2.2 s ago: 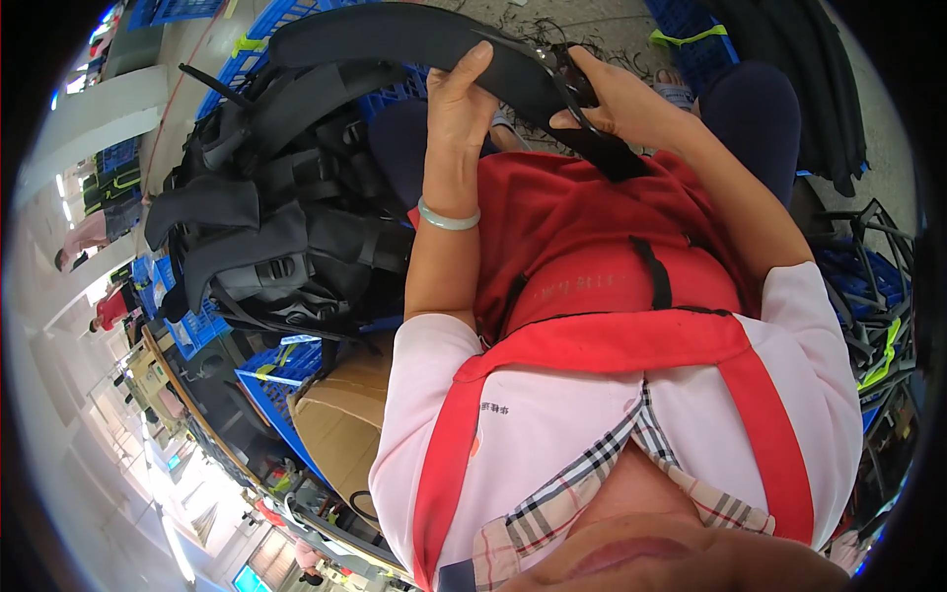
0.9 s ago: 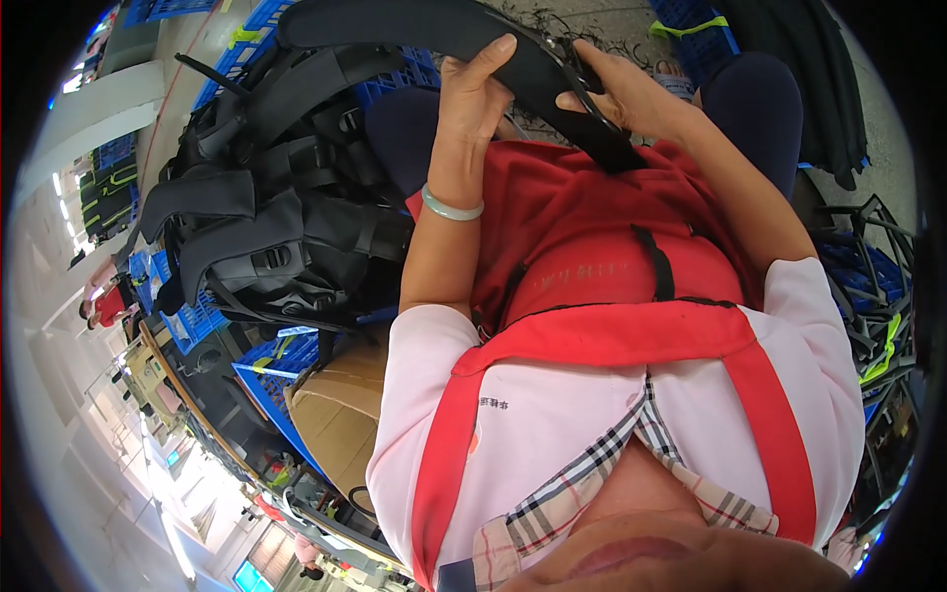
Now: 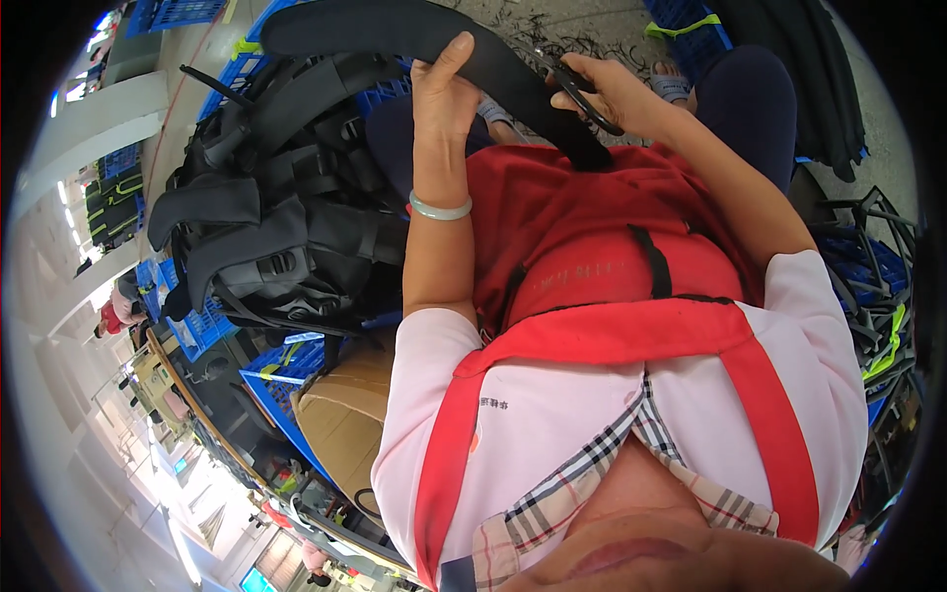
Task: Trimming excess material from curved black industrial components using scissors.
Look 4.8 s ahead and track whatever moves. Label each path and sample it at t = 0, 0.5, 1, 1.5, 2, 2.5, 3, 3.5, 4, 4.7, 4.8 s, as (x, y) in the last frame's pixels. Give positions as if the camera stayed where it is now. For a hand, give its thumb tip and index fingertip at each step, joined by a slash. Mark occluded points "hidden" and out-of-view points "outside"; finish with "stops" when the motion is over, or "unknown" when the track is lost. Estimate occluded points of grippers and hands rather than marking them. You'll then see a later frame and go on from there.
black-handled scissors: (559, 71) (550, 69) (545, 62) (549, 62) (552, 52) outside (604, 6) (629, 81) (624, 108) (633, 105) (645, 111)
curved black padded strap: (451, 37) (466, 39) (460, 38) (466, 37) (474, 33) (558, 45) (579, 83) (560, 96) (563, 104) (569, 104) (575, 104)
left hand: (463, 45)/(454, 25) (486, 51)/(475, 32) (478, 48)/(458, 22) (486, 52)/(467, 29) (501, 44)/(486, 27) (597, 98)/(591, 75) (587, 64)/(574, 45) (531, 63)/(535, 48) (526, 70)/(532, 56) (544, 74)/(549, 59) (554, 75)/(556, 62)
right hand: (551, 105)/(568, 88) (546, 107)/(562, 83) (541, 101)/(561, 72) (549, 105)/(568, 87) (547, 89)/(560, 68) (562, 18)/outside (573, 24)/(584, 33) (627, 137)/(629, 92) (621, 177)/(633, 121) (625, 160)/(646, 127) (637, 158)/(657, 130)

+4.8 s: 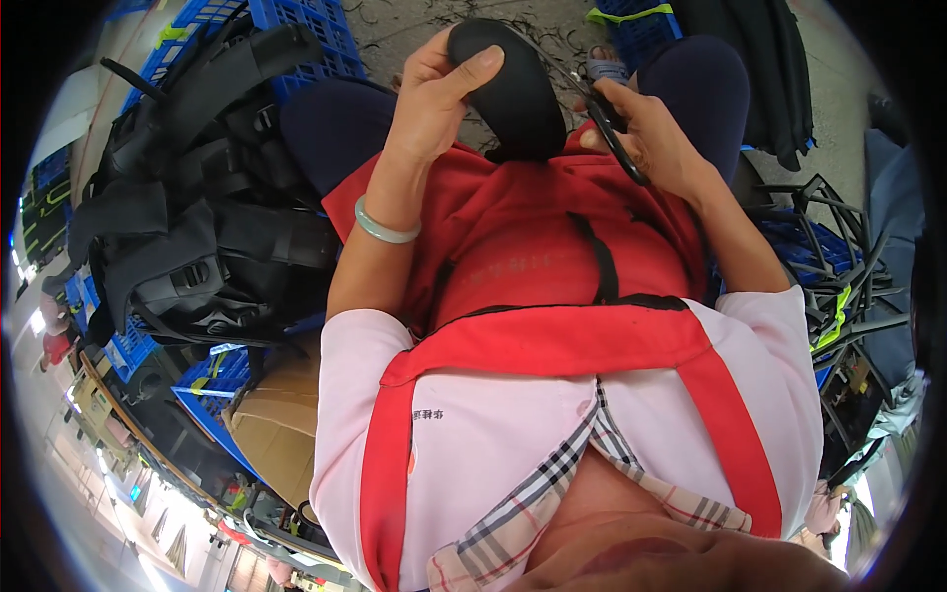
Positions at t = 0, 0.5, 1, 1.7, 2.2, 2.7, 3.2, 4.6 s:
black-handled scissors: (589, 96) (617, 102) (625, 103) (645, 121) (643, 120) (639, 123) (630, 121) (695, 144)
curved black padded strap: (513, 86) (547, 101) (550, 110) (567, 123) (564, 122) (560, 122) (552, 119) (604, 162)
left hand: (493, 54)/(496, 40) (545, 81)/(552, 63) (552, 84)/(559, 72) (576, 108)/(586, 94) (570, 99)/(580, 85) (561, 94)/(575, 82) (550, 90)/(563, 78) (620, 159)/(624, 150)
right hand: (578, 145)/(600, 116) (606, 158)/(627, 124) (619, 167)/(633, 132) (646, 195)/(658, 144) (638, 185)/(657, 147) (635, 184)/(651, 145) (626, 173)/(630, 142) (705, 208)/(723, 158)

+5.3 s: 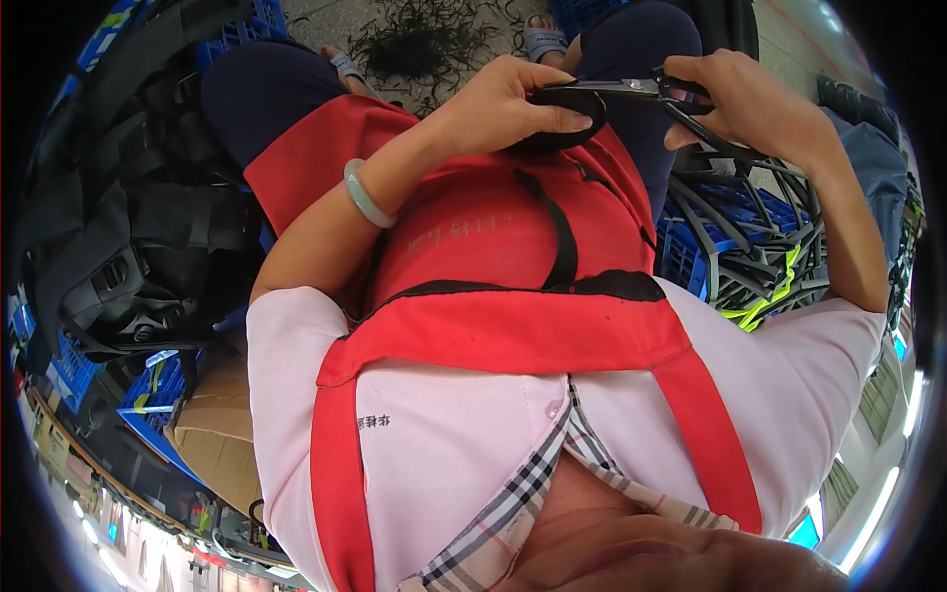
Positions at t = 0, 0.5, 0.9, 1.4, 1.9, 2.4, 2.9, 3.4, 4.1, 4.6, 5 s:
black-handled scissors: (651, 89) (643, 75) (626, 70) (624, 17) (617, 50) (608, 36) (613, 14) (599, 51) (560, 49) (571, 54) (584, 53)
curved black padded strap: (562, 118) (565, 119) (567, 120) (528, 94) (534, 104) (533, 108) (511, 83) (512, 86) (491, 63) (492, 68) (498, 69)
left hand: (586, 125)/(590, 113) (587, 126)/(586, 117) (587, 132)/(578, 122) (553, 78)/(568, 65) (558, 90)/(571, 77) (564, 96)/(575, 80) (526, 52)/(540, 37) (528, 58)/(533, 39) (497, 10)/(505, 7) (489, 25)/(496, 12) (503, 32)/(511, 20)
right hand: (673, 132)/(682, 74) (686, 126)/(681, 59) (673, 107)/(689, 55) (659, 83)/(657, 29) (657, 96)/(649, 38) (650, 48)/(648, 7) (631, 66)/(642, 13) (611, 96)/(622, 53) (555, 103)/(581, 55) (565, 96)/(586, 70) (577, 83)/(594, 60)

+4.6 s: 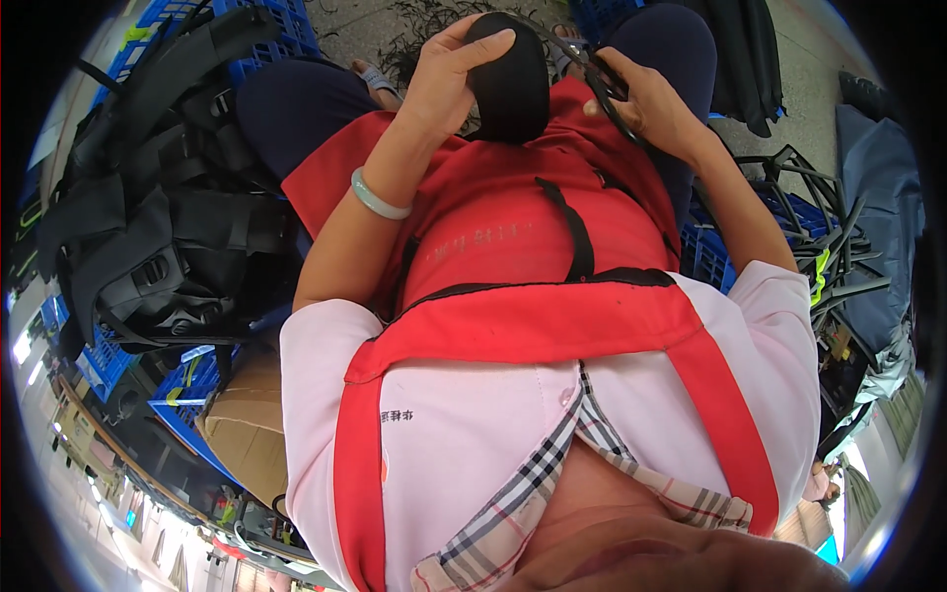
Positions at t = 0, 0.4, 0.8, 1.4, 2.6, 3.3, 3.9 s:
black-handled scissors: (587, 62) (600, 60) outside outside (509, 15) (565, 91) (493, 35)
curved black padded strap: (511, 80) (516, 80) (542, 41) outside outside (396, 25) (445, 58)
left hand: (504, 38)/(510, 25) (518, 45)/(525, 32) (482, 10)/outside outside (437, 16)/outside outside (396, 19)/outside
right hand: (585, 104)/(604, 78) (595, 91)/(611, 67) outside (484, 28)/(486, 4) (500, 48)/(514, 53) (572, 97)/(578, 71) (508, 105)/(509, 49)

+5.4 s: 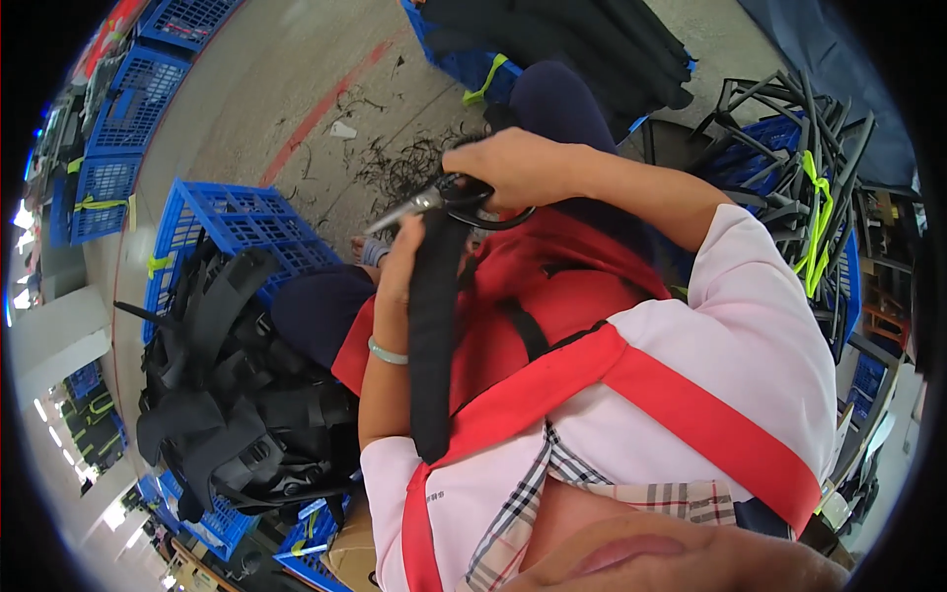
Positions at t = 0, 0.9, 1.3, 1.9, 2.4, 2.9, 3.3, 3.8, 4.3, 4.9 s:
black-handled scissors: (438, 197) (564, 40) (575, 34) outside (407, 166) (387, 135) (402, 160) (293, 215) (326, 176) (341, 163)
curved black padded strap: (434, 303) (571, 21) (577, 18) hidden hidden hidden hidden hidden hidden hidden
curved black padded strap: (175, 414) (175, 414) (175, 414) (175, 414) (170, 417) (201, 371) (226, 361) (264, 257) (263, 218) (237, 232)
left hand: (413, 218)/(456, 219) (427, 207)/(434, 196) (443, 205)/(448, 195) (370, 205)/(369, 191) (179, 398)/(160, 430) (170, 378)/(161, 400) (187, 354)/(163, 349) (220, 283)/(192, 279) (286, 221)/(278, 216) (315, 221)/(300, 213)
right hand: (494, 207)/(468, 182) (560, 64)/(576, 57) (576, 58)/(601, 42) (508, 6)/(517, 12) (426, 156)/(409, 144) (404, 152)/(410, 134) (421, 166)/(418, 151) (307, 249)/(317, 243) (333, 222)/(342, 202) (339, 203)/(341, 189)

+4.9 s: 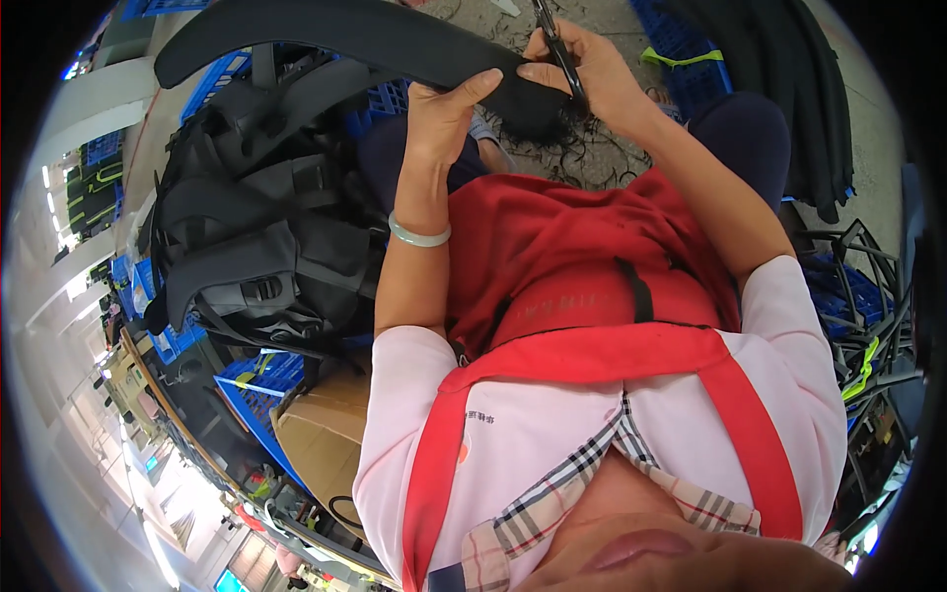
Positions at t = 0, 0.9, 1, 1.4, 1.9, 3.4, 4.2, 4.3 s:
black-handled scissors: (553, 38) (552, 102) (553, 102) (551, 106) (550, 101) (548, 96) (541, 92) (539, 90)
curved black padded strap: (377, 36) (372, 59) (373, 59) (387, 61) (393, 62) (416, 63) stops
left hand: (489, 75)/(476, 57) (451, 89)/(434, 68) (450, 90)/(433, 67) (458, 90)/(444, 72) (464, 90)/(451, 73) (469, 88)/(459, 74) stops
right hand: (526, 75)/(533, 62) (567, 149)/(563, 112) (561, 150)/(563, 112) (559, 153)/(568, 117) (553, 149)/(567, 117) (567, 130)/(562, 110) (562, 138)/(556, 90) (560, 131)/(553, 85)

